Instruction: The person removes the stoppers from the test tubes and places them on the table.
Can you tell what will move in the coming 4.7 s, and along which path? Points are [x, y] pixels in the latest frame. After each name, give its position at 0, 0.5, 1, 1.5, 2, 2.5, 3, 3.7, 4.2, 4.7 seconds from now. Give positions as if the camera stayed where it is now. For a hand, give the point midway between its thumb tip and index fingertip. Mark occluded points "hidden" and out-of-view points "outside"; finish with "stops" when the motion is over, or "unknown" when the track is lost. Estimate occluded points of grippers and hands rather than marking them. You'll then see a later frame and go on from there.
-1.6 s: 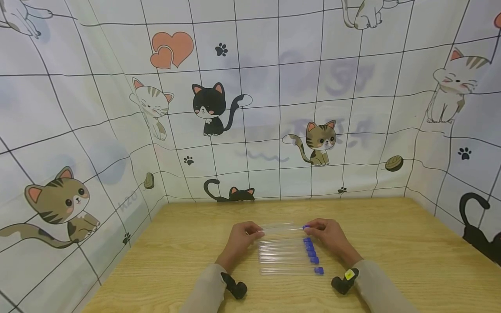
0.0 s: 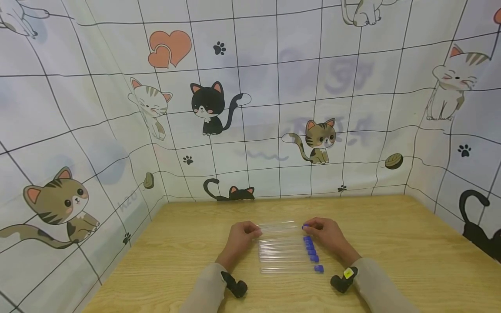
blue stopper: hidden hidden hidden [312, 221] [311, 218] [299, 211] stops

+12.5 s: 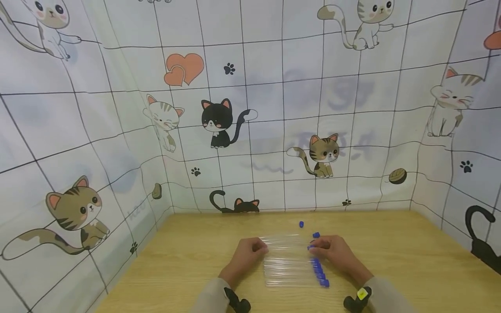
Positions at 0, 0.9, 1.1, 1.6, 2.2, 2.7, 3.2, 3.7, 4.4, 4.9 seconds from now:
blue stopper: [315, 260] [315, 260] [315, 260] [315, 260] [315, 260] [315, 260] [315, 260] [314, 260] [311, 253] [310, 248]
left hand: [271, 250] [271, 253] [271, 250] [267, 247] [266, 248] [269, 255] [271, 258] [272, 260] [270, 253] [269, 250]

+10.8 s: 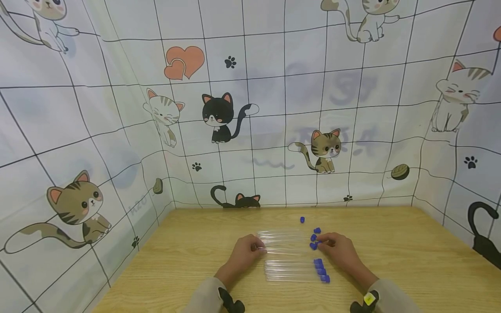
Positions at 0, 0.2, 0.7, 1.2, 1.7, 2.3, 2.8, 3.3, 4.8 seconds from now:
clear test tube with blue stopper: [292, 262] [292, 262] [292, 262] [292, 262] [292, 262] [292, 262] [292, 260] [291, 258] [290, 242]
left hand: [268, 250] [269, 250] [269, 251] [267, 250] [267, 248] [275, 254] [276, 259] [276, 259] [272, 244]
right hand: [321, 242] [321, 242] [320, 239] [318, 241] [314, 246] [313, 252] [312, 259] [312, 259] [315, 241]

